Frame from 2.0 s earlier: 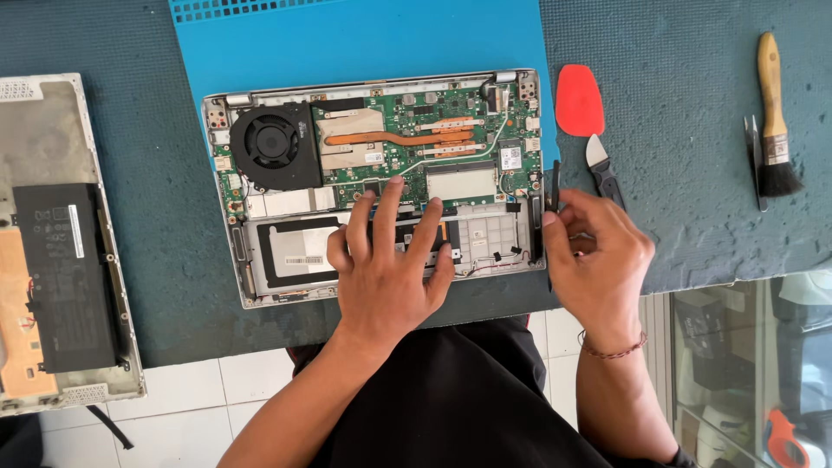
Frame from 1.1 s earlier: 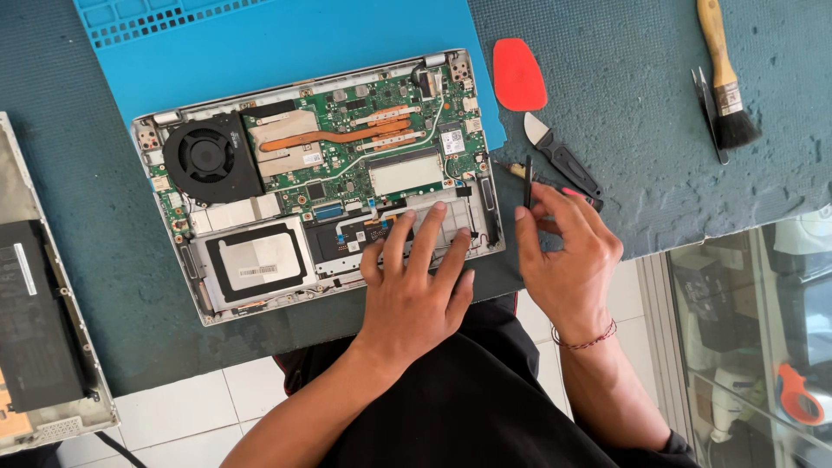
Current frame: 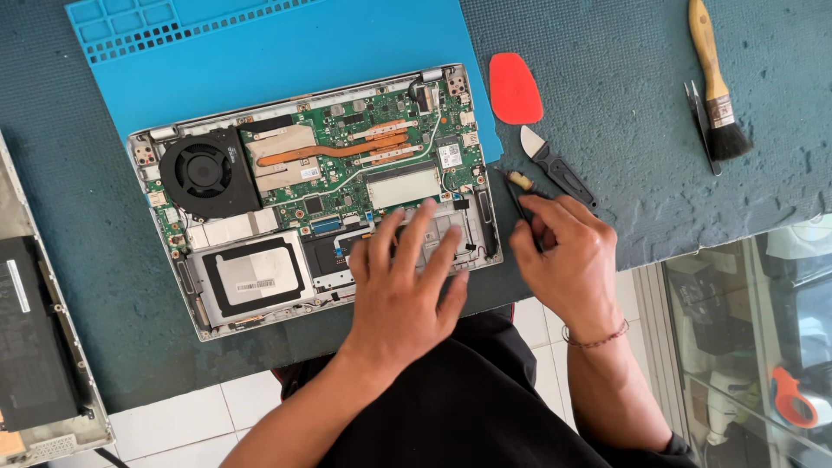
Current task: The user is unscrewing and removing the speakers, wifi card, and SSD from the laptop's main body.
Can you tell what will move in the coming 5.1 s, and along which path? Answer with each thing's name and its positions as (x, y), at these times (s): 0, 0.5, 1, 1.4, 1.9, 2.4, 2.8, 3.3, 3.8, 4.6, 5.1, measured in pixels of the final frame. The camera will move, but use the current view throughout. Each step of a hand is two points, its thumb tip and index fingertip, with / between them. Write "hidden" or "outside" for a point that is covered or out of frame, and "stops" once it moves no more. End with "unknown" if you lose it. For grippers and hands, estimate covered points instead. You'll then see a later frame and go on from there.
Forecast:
black plastic spudger stick: (530, 225) (529, 242) (465, 256) (416, 313) (436, 309) (465, 280) (551, 164) (543, 167) (517, 204) (540, 181) (548, 168)
left hand: (463, 272)/(458, 235) (463, 263)/(452, 228) (392, 314)/(384, 297) (360, 300)/(345, 266) (381, 295)/(367, 260) (384, 292)/(368, 261) (425, 268)/(408, 247) (444, 197)/(442, 169) (448, 192)/(434, 177) (445, 203)/(433, 180) (446, 202)/(433, 181)
right hand: (526, 220)/(521, 203) (527, 238)/(514, 212) (444, 257)/(443, 236) (384, 327)/(382, 265) (402, 318)/(400, 252) (419, 289)/(446, 213) (554, 160)/(528, 169) (546, 153)/(532, 137) (512, 190)/(511, 186) (538, 163)/(542, 130) (565, 160)/(574, 159)

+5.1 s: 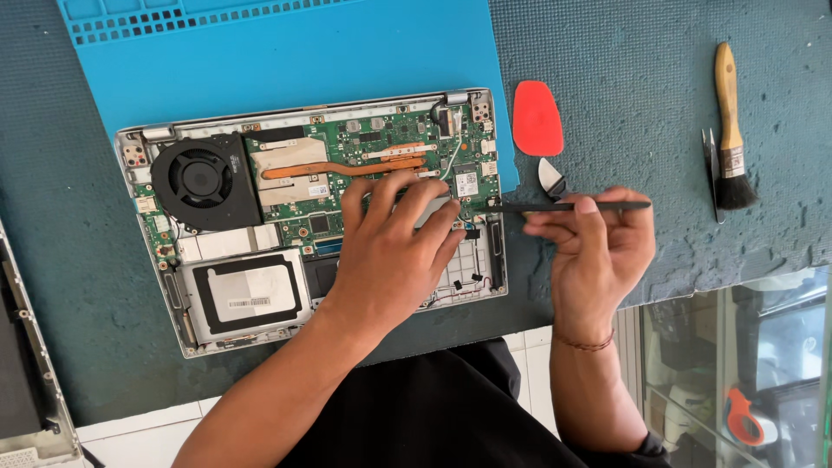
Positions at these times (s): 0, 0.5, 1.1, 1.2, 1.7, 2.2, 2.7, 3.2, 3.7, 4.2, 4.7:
black plastic spudger stick: (569, 207) (543, 219) (532, 226) (532, 224) (530, 225) (533, 226) (531, 230) (568, 244) (571, 245) (573, 248) (572, 213)
left hand: (462, 231)/(452, 209) (461, 229)/(454, 210) (465, 221)/(457, 215) (465, 222)/(459, 214) (466, 222)/(459, 213) (466, 224)/(464, 214) (465, 228)/(471, 190) (470, 230)/(477, 196) (473, 231)/(481, 197) (473, 241)/(471, 222) (470, 228)/(458, 236)
right hand: (589, 201)/(597, 201) (571, 221)/(578, 220) (560, 231)/(544, 224) (560, 230)/(544, 222) (555, 232)/(535, 222) (559, 232)/(540, 222) (557, 232)/(539, 227) (602, 247)/(581, 243) (607, 247)/(584, 244) (611, 251)/(585, 245) (607, 209)/(582, 202)

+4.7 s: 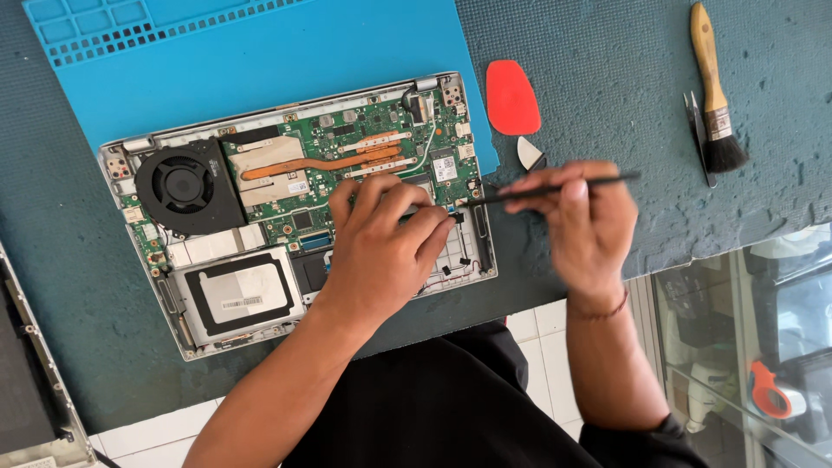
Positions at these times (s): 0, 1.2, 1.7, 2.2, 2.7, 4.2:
black plastic spudger stick: (550, 190) (513, 143) (510, 137) (608, 145) (484, 127) (536, 132)
right hand: (583, 182)/(560, 178) (528, 123)/(507, 99) (518, 119)/(497, 91) (558, 169)/(536, 174) (457, 165)/(462, 150) (493, 165)/(495, 157)

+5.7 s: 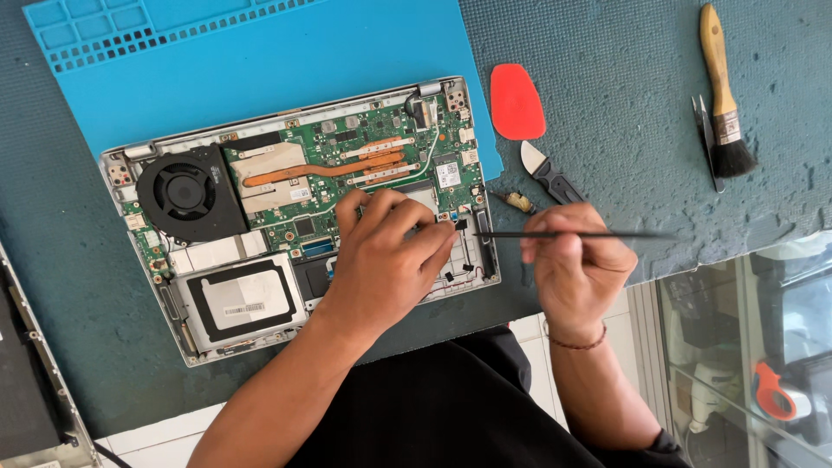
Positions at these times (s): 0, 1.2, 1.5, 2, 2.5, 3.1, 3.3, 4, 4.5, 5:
black plastic spudger stick: (575, 235) (538, 208) (535, 203) (534, 203) (537, 205) (533, 204) (533, 204) (554, 212) (566, 217) (507, 210)
left hand: (455, 226)/(446, 239) (448, 226)/(443, 241) (448, 226)/(445, 239) (455, 224)/(452, 222) (452, 223)/(452, 226) (454, 225)/(452, 228) (457, 226)/(455, 225) (455, 226)/(454, 223) (462, 225)/(462, 217) (467, 224)/(460, 218)
right hand: (568, 235)/(552, 223) (535, 205)/(537, 204) (531, 200)/(534, 200) (533, 200)/(534, 199) (536, 201)/(538, 200) (532, 200)/(533, 197) (532, 201)/(532, 197) (554, 208)/(554, 204) (581, 215)/(572, 211) (487, 211)/(488, 201)

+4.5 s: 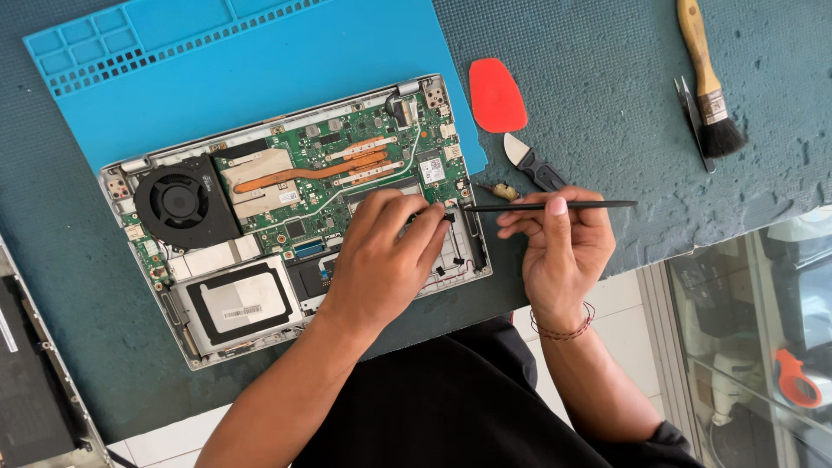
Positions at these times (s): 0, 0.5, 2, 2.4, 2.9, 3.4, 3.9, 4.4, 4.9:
black plastic spudger stick: (550, 207) (487, 201) (449, 207) (457, 205) (461, 204) (460, 203) (456, 203) (468, 208) (461, 216)
right hand: (564, 203)/(556, 201) (467, 204)/(467, 194) (449, 210)/(452, 201) (450, 211)/(455, 202) (453, 207)/(456, 201) (452, 208)/(453, 201) (449, 208)/(450, 206) (456, 204)/(469, 213) (458, 215)/(456, 196)

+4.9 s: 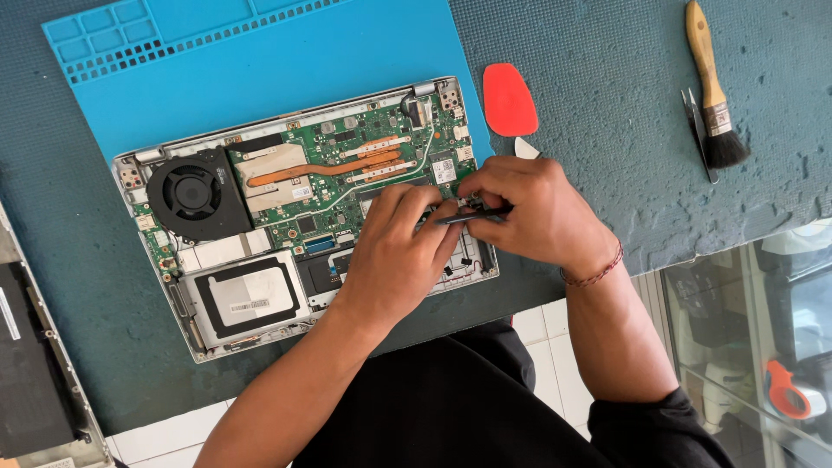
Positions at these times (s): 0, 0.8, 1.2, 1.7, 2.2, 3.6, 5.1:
black plastic spudger stick: (473, 216) (518, 227) (522, 254) (505, 238) (506, 238) (512, 235) (519, 225)
left hand: (459, 219)/(456, 209) (448, 221)/(460, 199) (406, 247)/(417, 226) (273, 318)/(268, 316) (350, 321)/(342, 318) (408, 311)/(398, 303) (434, 300)/(442, 299)
right hand: (470, 215)/(469, 196) (541, 225)/(524, 208) (505, 240)/(510, 224) (501, 236)/(500, 216) (477, 240)/(476, 201) (477, 229)/(475, 206) (507, 191)/(509, 195)

